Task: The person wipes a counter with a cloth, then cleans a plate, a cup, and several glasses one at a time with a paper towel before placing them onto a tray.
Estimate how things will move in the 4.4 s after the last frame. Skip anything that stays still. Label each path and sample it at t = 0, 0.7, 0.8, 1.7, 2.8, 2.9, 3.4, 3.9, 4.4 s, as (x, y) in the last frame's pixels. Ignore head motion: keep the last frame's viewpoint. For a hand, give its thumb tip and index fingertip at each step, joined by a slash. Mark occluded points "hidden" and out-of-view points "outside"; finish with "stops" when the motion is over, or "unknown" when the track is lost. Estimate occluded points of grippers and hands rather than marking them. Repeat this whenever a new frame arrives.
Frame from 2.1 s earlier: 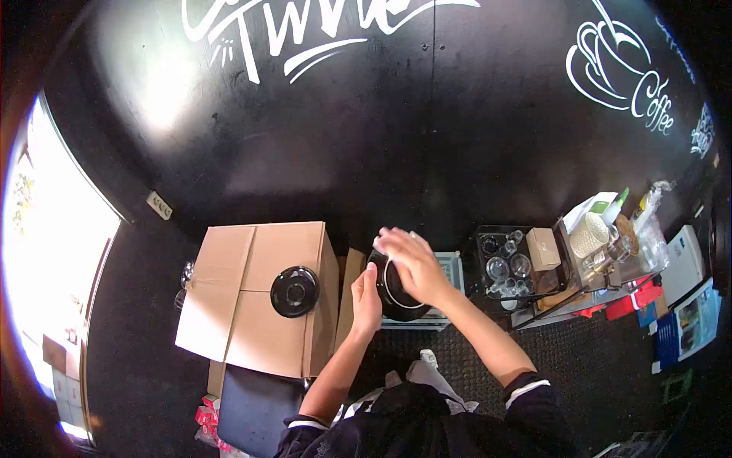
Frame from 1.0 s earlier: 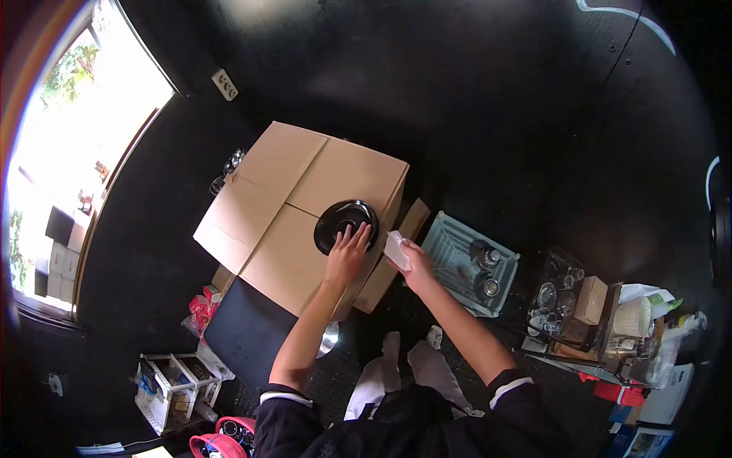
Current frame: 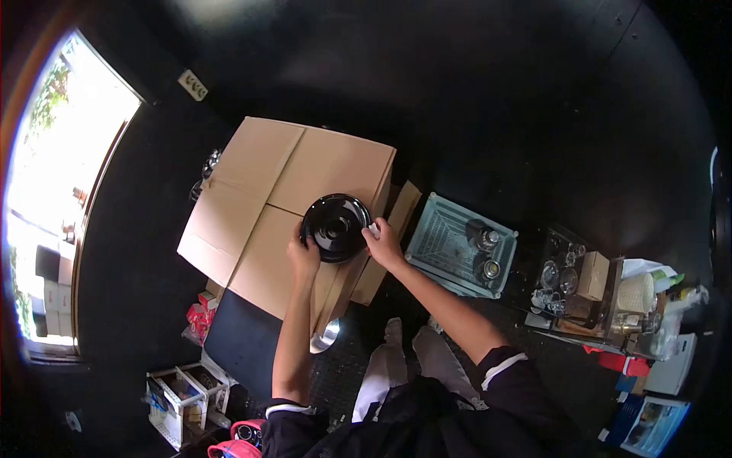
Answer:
small black saucer: (337, 227) (448, 235) (446, 237) (446, 227) stops
small black saucer: (337, 230) (451, 235) (449, 236) (447, 226) hidden hidden hidden hidden hidden
white paper towel: (373, 231) (465, 259) (462, 261) (452, 253) (459, 275) (466, 281) (523, 321) (589, 309) (575, 312)
left hand: (307, 232)/(300, 217) (426, 232)/(425, 220) (426, 233)/(425, 223) (433, 241)/(424, 234) (469, 270)/(464, 269) (473, 270)/(469, 270) (521, 306)/(519, 304) (557, 333)/(555, 329) (529, 343)/(525, 338)
right hand: (363, 226)/(370, 226) (461, 248)/(467, 246) (459, 249)/(463, 250) (450, 243)/(455, 242) (464, 274)/(464, 271) (473, 282)/(473, 280) (535, 327)/(534, 323) (596, 314)/(596, 312) (569, 336)/(570, 336)

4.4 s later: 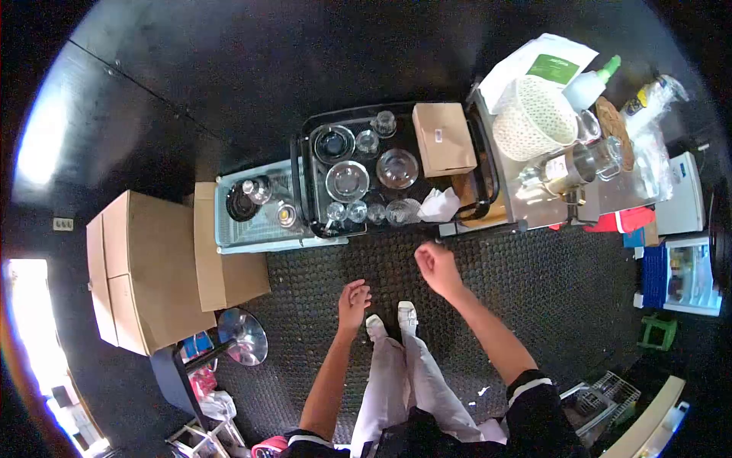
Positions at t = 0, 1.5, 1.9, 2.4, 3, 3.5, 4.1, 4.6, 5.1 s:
dark brown-black plate: hidden hidden (372, 241) (369, 285) (250, 270) (243, 237) (254, 210) (255, 215) (266, 212)
glossy black plate: hidden hidden hidden (369, 288) (249, 274) (245, 237) (333, 152) (332, 162) (334, 163)
left hand: (364, 286)/(362, 279) (357, 214)/(349, 205) (360, 245)/(349, 234) (356, 304)/(351, 290) (227, 273)/(236, 268) (210, 237)/(228, 235) (224, 213)/(234, 221) (225, 220)/(231, 225) (241, 220)/(246, 216)
right hand: (419, 253)/(421, 252) (390, 201)/(381, 196) (388, 236)/(388, 231) (388, 301)/(397, 274) (272, 282)/(279, 261) (262, 237)/(271, 236) (365, 149)/(373, 146) (358, 156)/(363, 152) (358, 161)/(369, 164)

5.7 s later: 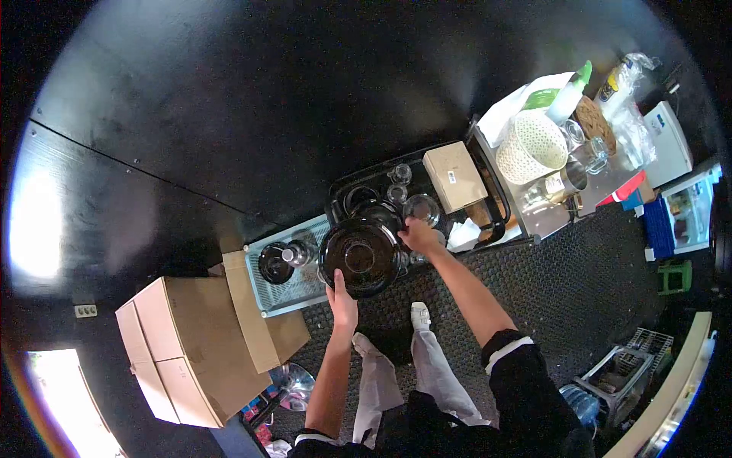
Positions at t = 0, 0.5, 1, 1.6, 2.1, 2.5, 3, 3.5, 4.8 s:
white paper towel: (463, 235) (455, 239) (461, 214) (236, 329) (180, 385) (185, 358) (194, 416) (159, 336) (190, 382)
dark brown-black plate: (359, 258) (379, 244) (381, 249) (286, 299) (208, 339) (223, 363) (202, 368) (217, 356) (200, 343)
left hand: (333, 269)/(331, 266) (367, 258)/(347, 258) (374, 274)/(356, 255) (232, 334)/(256, 303) (166, 373)/(182, 342) (163, 384)/(180, 350) (150, 371)/(163, 354) (168, 362)/(183, 364) (162, 353)/(174, 355)
right hand: (398, 228)/(409, 227) (457, 229)/(455, 224) (464, 216)/(465, 201) (262, 364)/(232, 335) (198, 396)/(165, 373) (207, 370)/(170, 355) (210, 429)/(182, 417) (165, 347)/(151, 329) (209, 395)/(178, 384)

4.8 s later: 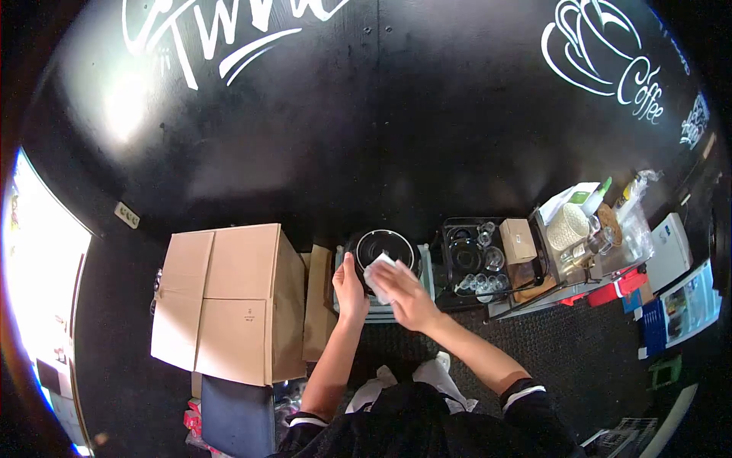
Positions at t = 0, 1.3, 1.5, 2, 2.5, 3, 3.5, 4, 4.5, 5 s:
white paper towel: (381, 276) (384, 274) (383, 276) (388, 285) (392, 293) (425, 296) (507, 275) (521, 279) (520, 273) (522, 258)
dark brown-black plate: (383, 259) (359, 276) (361, 273) stops
left hand: (345, 251)/(361, 255) (347, 282)/(344, 286) (352, 275)/(351, 279) (350, 272)/(354, 278) (353, 273)/(350, 282) (386, 275)/(385, 276) (481, 257)/(464, 232) (477, 260)/(457, 230) (472, 246)/(462, 236) (474, 233)/(461, 229)
right hand: (394, 292)/(375, 270) (385, 272)/(387, 278) (384, 274)/(385, 279) (389, 283)/(388, 285) (393, 289)/(391, 291) (429, 294)/(424, 296) (511, 274)/(505, 273) (524, 277)/(519, 279) (525, 270)/(519, 272) (526, 258)/(521, 256)

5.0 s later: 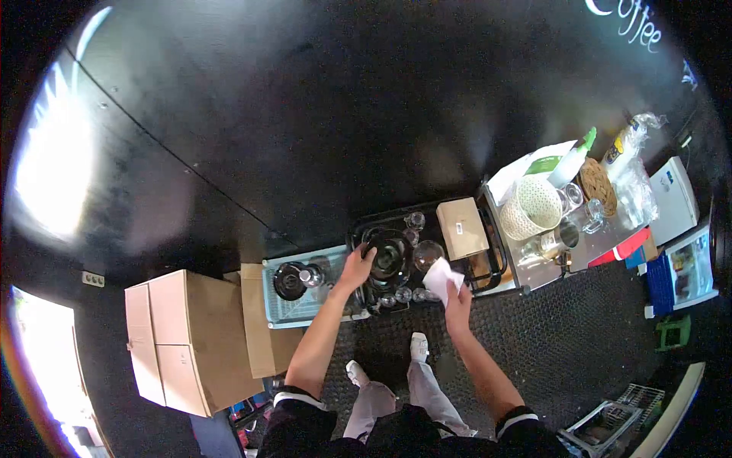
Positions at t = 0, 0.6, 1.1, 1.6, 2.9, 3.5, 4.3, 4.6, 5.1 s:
white paper towel: (441, 278) (320, 312) (253, 366) (254, 347) (240, 336) (304, 345) (308, 315) (312, 305) (320, 306)
glossy black plate: (387, 259) (299, 301) (260, 346) (229, 360) (240, 328) (253, 343) (278, 293) (291, 282) (300, 283)
left hand: (374, 246)/(364, 239) (253, 299)/(277, 283) (217, 332)/(234, 330) (197, 331)/(215, 332) (203, 330)/(218, 333) (211, 339)/(223, 342) (267, 310)/(257, 302) (284, 303)/(279, 299) (287, 299)/(287, 297)
right hand: (447, 280)/(443, 273) (337, 340)/(303, 326) (254, 402)/(230, 391) (214, 368)/(213, 359) (241, 371)/(210, 362) (282, 320)/(266, 309) (295, 301)/(298, 303) (300, 290)/(303, 293) (307, 291)/(313, 293)

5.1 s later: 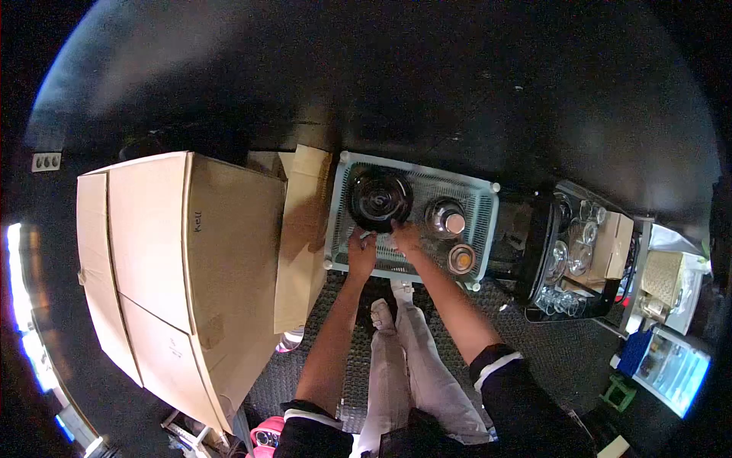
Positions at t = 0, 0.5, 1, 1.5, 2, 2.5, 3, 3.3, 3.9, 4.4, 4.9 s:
white paper towel: (392, 239) (391, 243) (435, 302) (529, 364) (578, 301) (575, 303) (575, 303) (575, 303) (575, 303) (577, 301) (567, 348)
black mug with white inside: hidden hidden hidden hidden hidden (544, 270) (544, 270) (544, 268) (576, 329) (591, 383) (610, 418)
left hand: (373, 232)/(367, 225) (374, 237)/(362, 230) (433, 314)/(430, 314) (551, 369)/(543, 363) (580, 341)/(580, 327) (561, 340)/(560, 336) (514, 307)/(511, 297) (519, 309)/(513, 300) (533, 308)/(529, 308) (544, 348)/(559, 343) (556, 368)/(571, 355)
right hand: (389, 217)/(394, 221) (392, 228)/(391, 229) (442, 322)/(452, 301) (542, 383)/(549, 371) (590, 312)/(595, 311) (588, 324)/(586, 328) (518, 267)/(522, 259) (524, 263)/(534, 260) (561, 322)/(562, 324) (598, 328)/(601, 319) (591, 375)/(598, 370)

